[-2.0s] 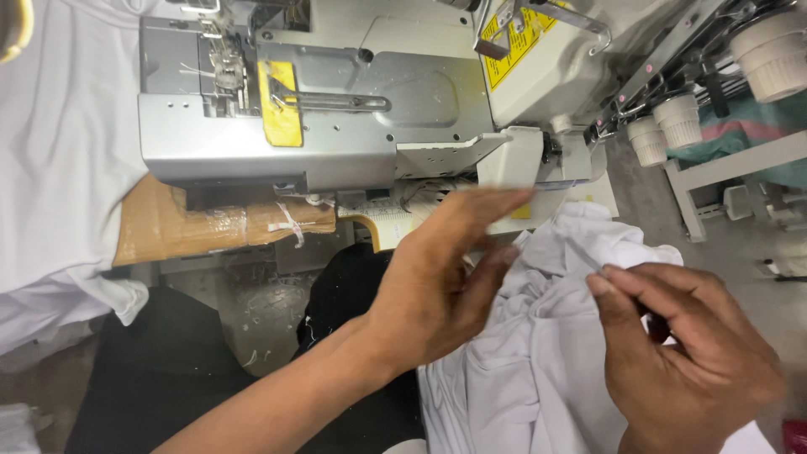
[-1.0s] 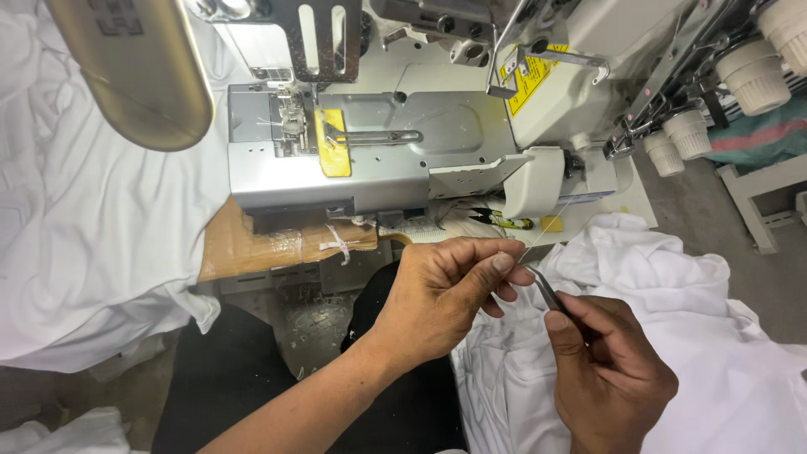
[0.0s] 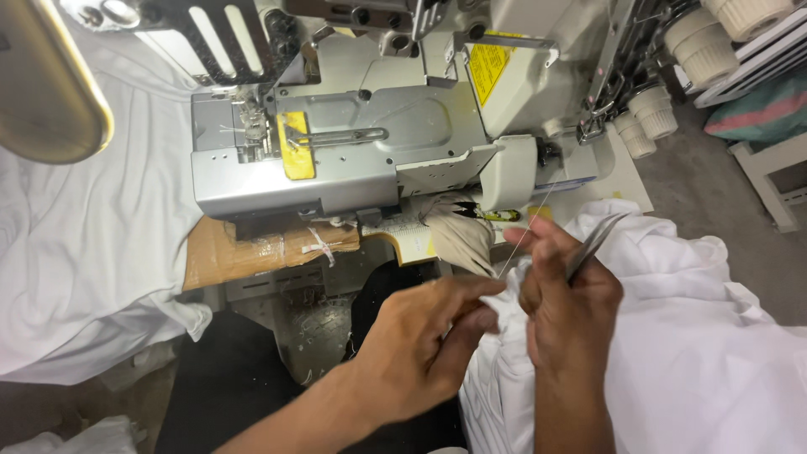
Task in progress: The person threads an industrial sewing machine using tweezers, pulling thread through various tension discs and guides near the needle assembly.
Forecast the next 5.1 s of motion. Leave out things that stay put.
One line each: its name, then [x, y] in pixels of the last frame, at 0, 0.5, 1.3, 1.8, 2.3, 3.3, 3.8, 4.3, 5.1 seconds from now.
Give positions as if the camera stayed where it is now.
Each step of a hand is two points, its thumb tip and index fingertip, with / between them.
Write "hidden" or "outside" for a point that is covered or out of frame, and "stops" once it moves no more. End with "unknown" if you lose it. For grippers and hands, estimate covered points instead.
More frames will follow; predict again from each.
curved metal tweezers: [585, 252] [544, 246] [564, 301] [581, 287] [601, 271] [588, 262] [559, 262] [505, 276] [553, 240]
thin white thread: [518, 246] [477, 299] [530, 246] [526, 254] [520, 264] [523, 231] [540, 219] [500, 238] [548, 203]
left hand: [488, 317]/[500, 279] [463, 328]/[475, 333] [480, 303]/[447, 319] [482, 284]/[539, 267] [505, 286]/[511, 262] [470, 244]/[463, 255] [483, 225]/[464, 253] [482, 227]/[466, 252] [387, 324]/[397, 303]
right hand: [546, 241]/[536, 218] [519, 239]/[501, 221] [513, 272]/[493, 264] [542, 325]/[538, 311] [540, 252]/[520, 247] [508, 243]/[520, 238] [559, 283]/[552, 246] [509, 288]/[522, 273] [553, 260]/[555, 252]

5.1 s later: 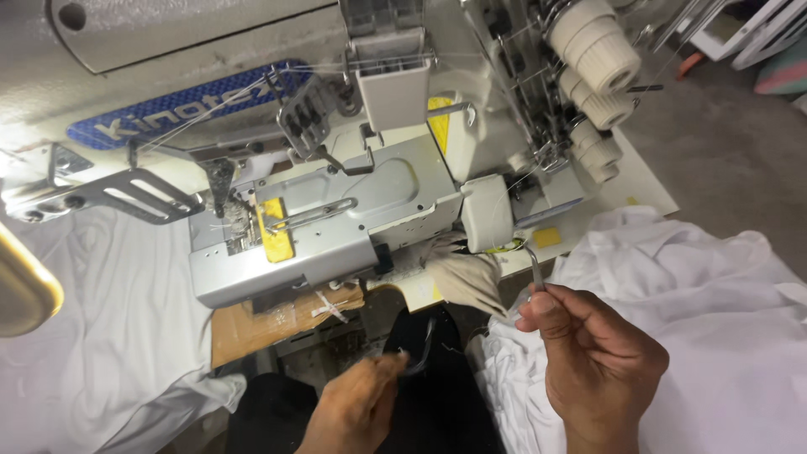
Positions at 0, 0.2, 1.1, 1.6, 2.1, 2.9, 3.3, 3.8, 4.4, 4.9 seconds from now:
curved metal tweezers: [537, 275] [544, 258] [531, 251] [532, 246] [557, 237] [567, 189] [565, 188] [583, 178] [578, 175] [562, 168]
thin white thread: [525, 237] [538, 219] [535, 175] [538, 170] hidden hidden hidden hidden hidden hidden
left hand: [397, 378]/[402, 356] [351, 417]/[342, 394] [296, 430]/[264, 406] [296, 430]/[266, 405] [296, 428]/[265, 404] stops
right hand: [540, 297]/[543, 287] [546, 275]/[544, 268] [538, 224]/[529, 230] [540, 217]/[528, 221] [555, 229]/[559, 221] [575, 206]/[576, 195] [566, 208]/[579, 193] [607, 191]/[601, 173] [616, 175]/[599, 169] [587, 167]/[578, 167]

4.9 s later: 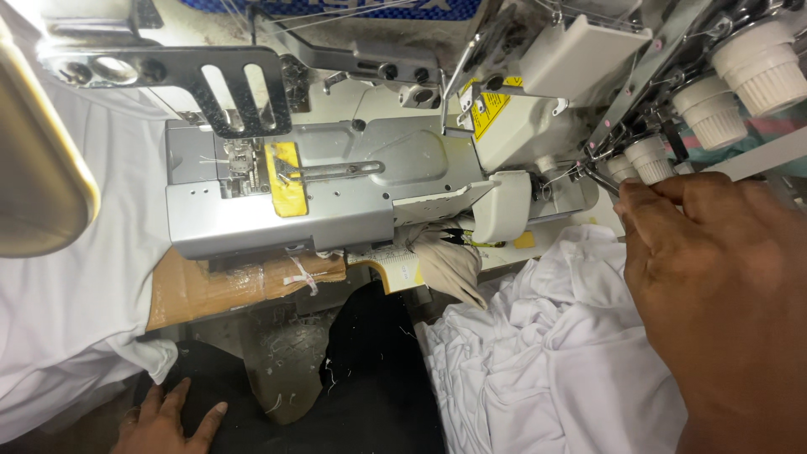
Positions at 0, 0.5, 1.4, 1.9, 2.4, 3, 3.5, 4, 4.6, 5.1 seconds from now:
curved metal tweezers: [607, 184] [630, 200] [605, 273] [659, 339] [607, 273] [552, 304] [561, 354] [567, 386] [597, 407] [591, 366]
left hand: [223, 402]/[187, 378] [223, 403]/[186, 379] [531, 281]/[513, 247] [563, 194]/[564, 195] [568, 424]/[585, 405] [458, 340]/[438, 347] [299, 393]/[260, 426] [222, 418]/[228, 367] [449, 397]/[483, 360] [530, 380]/[535, 364]
right hand: [630, 188]/[624, 187] [657, 210]/[651, 214] [617, 280]/[619, 275] [624, 316]/[635, 303] [620, 295]/[592, 261] [516, 297]/[511, 293] [584, 296]/[566, 280] [592, 335]/[577, 305] [548, 383]/[542, 377] [555, 345]/[544, 335]

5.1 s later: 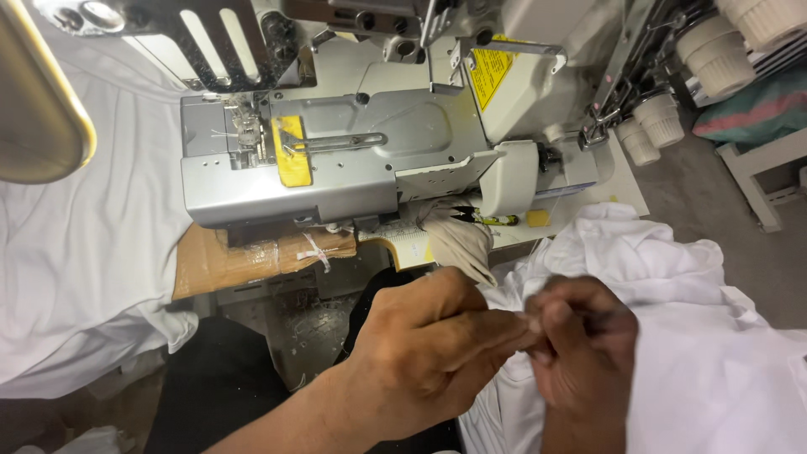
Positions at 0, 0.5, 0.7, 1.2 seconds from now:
curved metal tweezers: [595, 335] [586, 283] [586, 283] [589, 294]
thin white thread: hidden [547, 247] [543, 236] [505, 248]
left hand: [520, 337]/[524, 321] [482, 296]/[476, 289] [464, 273]/[454, 293] [476, 241]/[456, 281]
right hand: [555, 310]/[545, 303] [532, 274]/[549, 262] [523, 272]/[543, 264] [538, 283]/[527, 265]

